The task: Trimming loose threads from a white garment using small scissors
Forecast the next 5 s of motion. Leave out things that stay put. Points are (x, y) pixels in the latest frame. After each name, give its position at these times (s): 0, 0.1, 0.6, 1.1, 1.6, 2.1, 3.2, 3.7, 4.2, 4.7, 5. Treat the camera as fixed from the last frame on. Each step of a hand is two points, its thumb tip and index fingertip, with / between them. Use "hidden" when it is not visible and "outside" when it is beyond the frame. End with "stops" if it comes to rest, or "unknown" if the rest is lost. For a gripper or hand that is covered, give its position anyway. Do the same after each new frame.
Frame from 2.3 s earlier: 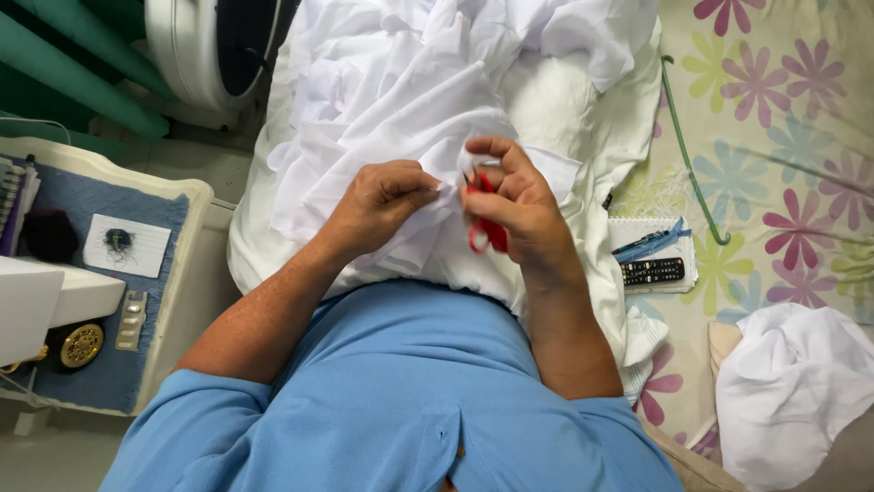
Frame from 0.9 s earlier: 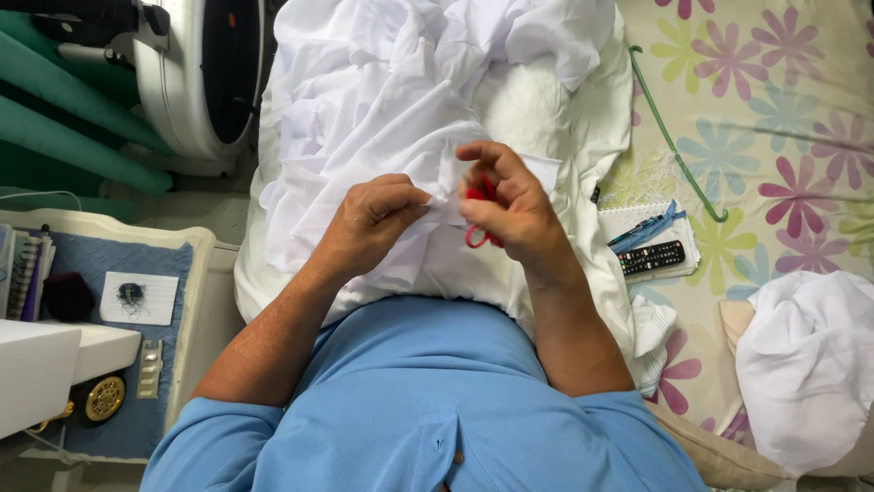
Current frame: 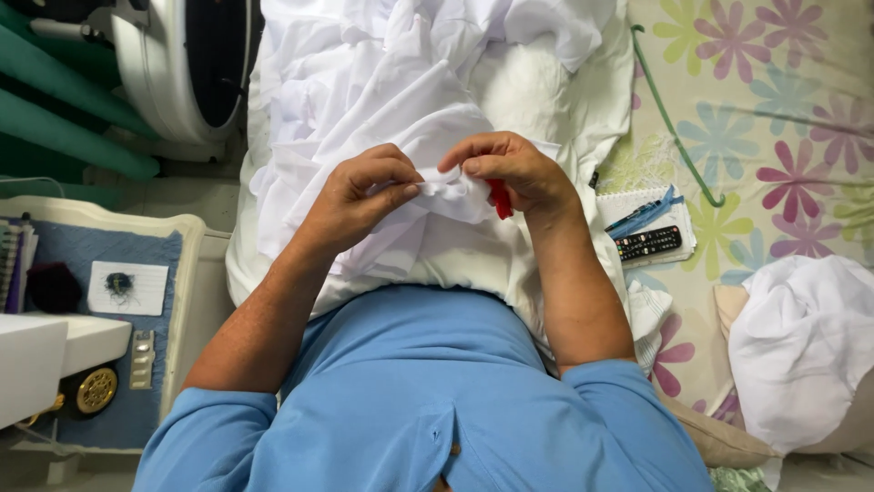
small red scissors: (500, 195) (502, 200) (517, 201) (526, 204) (477, 195) (456, 194) (451, 196) (446, 191) (453, 202) (456, 207) (458, 194)
white garment: (386, 120) (382, 121) (381, 121) (372, 126) stops
left hand: (419, 189)/(423, 192) (414, 182)/(420, 188) (401, 175)/(407, 180) (421, 183)/(426, 183) (418, 188)/(421, 175) (412, 182)/(421, 171) (413, 185)/(421, 176) (421, 184)/(429, 178) (419, 181)/(428, 174) (419, 175)/(425, 163) (418, 164)/(419, 155)
right hand: (472, 169)/(450, 164) (473, 175)/(463, 172) (491, 151)/(497, 161) (501, 151)/(506, 157) (456, 204)/(462, 158) (437, 198)/(440, 166) (434, 197)/(434, 167) (432, 192)/(436, 162) (433, 202)/(435, 175) (424, 198)/(436, 192) (429, 185)/(429, 186)

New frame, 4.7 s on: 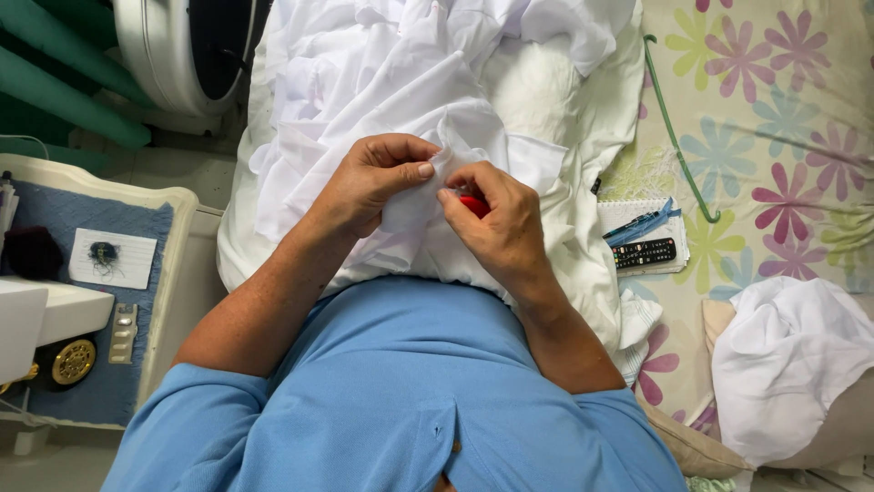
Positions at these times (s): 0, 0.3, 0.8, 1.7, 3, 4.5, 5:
small red scissors: (472, 204) (474, 191) (594, 183) (522, 202) (464, 199) (461, 195) (481, 190)
white garment: (391, 118) (387, 117) (407, 109) (401, 108) (379, 118) (394, 105) (396, 103)
left hand: (435, 167)/(442, 155) (434, 156)/(436, 147) (411, 134)/(412, 126) (408, 131)/(419, 124) (425, 183)/(436, 176) (434, 185)/(438, 174) (426, 188)/(437, 178)
right hand: (440, 191)/(453, 186) (445, 178)/(444, 179) (581, 134)/(579, 134) (497, 186)/(482, 157) (441, 202)/(447, 171) (440, 200)/(448, 162) (457, 195)/(466, 162)

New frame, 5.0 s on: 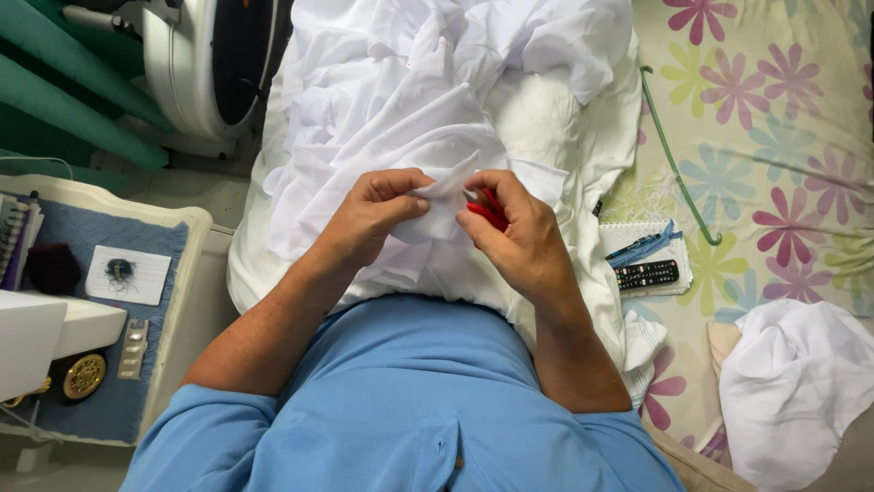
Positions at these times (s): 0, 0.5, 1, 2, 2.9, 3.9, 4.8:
small red scissors: (485, 210) (471, 212) (470, 213) (489, 209) (480, 212) (468, 212) (468, 216)
left hand: (431, 209)/(442, 199) (428, 212)/(442, 201) (431, 218)/(443, 213) (432, 214)/(444, 212) (419, 195)/(431, 190) (433, 199)/(442, 194) (441, 208)/(451, 204)
right hand: (462, 215)/(470, 183) (455, 212)/(458, 185) (446, 221)/(455, 184) (468, 213)/(485, 168) (460, 217)/(471, 180) (457, 220)/(458, 176) (452, 222)/(459, 169)

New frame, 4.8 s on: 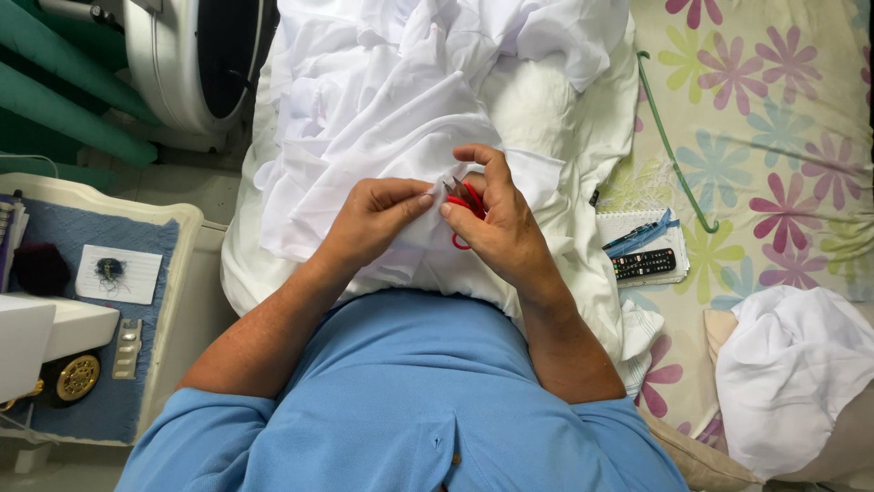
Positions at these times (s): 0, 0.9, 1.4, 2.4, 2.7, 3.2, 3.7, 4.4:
small red scissors: (464, 206) (486, 214) (498, 202) (498, 197) (471, 207) (467, 206) (467, 205) (468, 218)
right hand: (448, 212)/(454, 157) (470, 208)/(473, 143) (476, 194)/(477, 133) (473, 202)/(491, 152) (454, 212)/(457, 160) (451, 213)/(451, 157) (446, 216)/(451, 157) (452, 222)/(466, 159)

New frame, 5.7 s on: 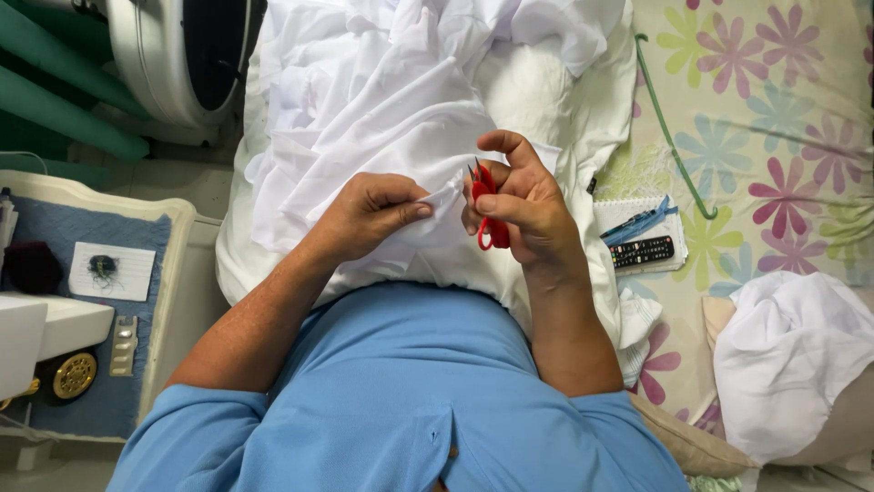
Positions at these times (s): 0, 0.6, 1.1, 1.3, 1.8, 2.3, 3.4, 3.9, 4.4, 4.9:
small red scissors: (488, 206) (496, 221) (499, 235) (612, 237) (488, 202) (483, 208) (481, 201) (487, 201) (469, 204) (466, 202)
left hand: (431, 208)/(436, 211) (430, 209)/(437, 216) (435, 209)/(444, 214) (407, 200)/(413, 201) (428, 204)/(440, 208) (432, 192)/(436, 196) (442, 186)/(445, 187) (432, 178)/(435, 182) stops
right hand: (476, 205)/(482, 141) (494, 220)/(483, 152) (500, 239)/(480, 167) (616, 252)/(639, 150) (458, 208)/(447, 193) (456, 204)/(455, 205) (457, 184)/(458, 183) (453, 203)/(461, 180) (446, 208)/(456, 177) (453, 207)/(457, 160)

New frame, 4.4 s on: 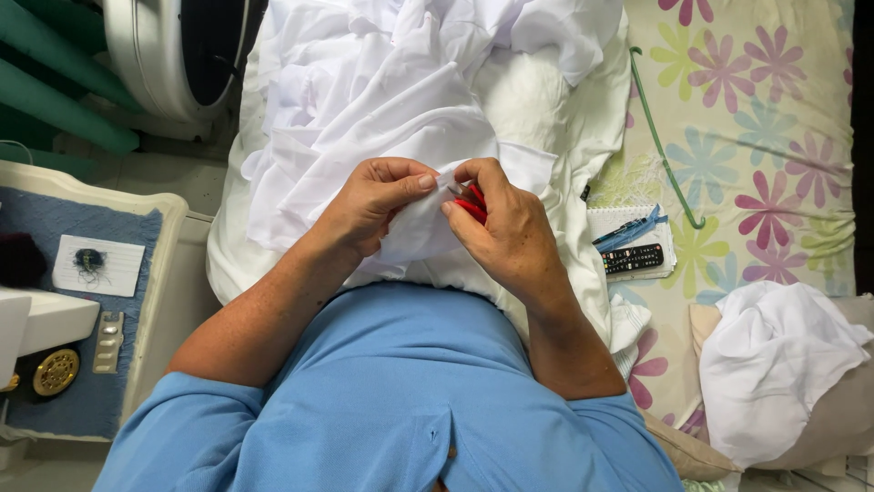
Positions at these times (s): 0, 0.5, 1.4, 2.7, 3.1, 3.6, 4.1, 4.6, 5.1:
small red scissors: (471, 205) (469, 203) (467, 204) (481, 221) (492, 220) (508, 203) (488, 225) (480, 209) (468, 212)
right hand: (448, 208)/(459, 177) (455, 208)/(461, 160) (452, 212)/(456, 158) (474, 206)/(474, 151) (490, 206)/(489, 152) (480, 192)/(482, 170) (455, 194)/(454, 197) (461, 210)/(466, 179) (454, 217)/(454, 177)

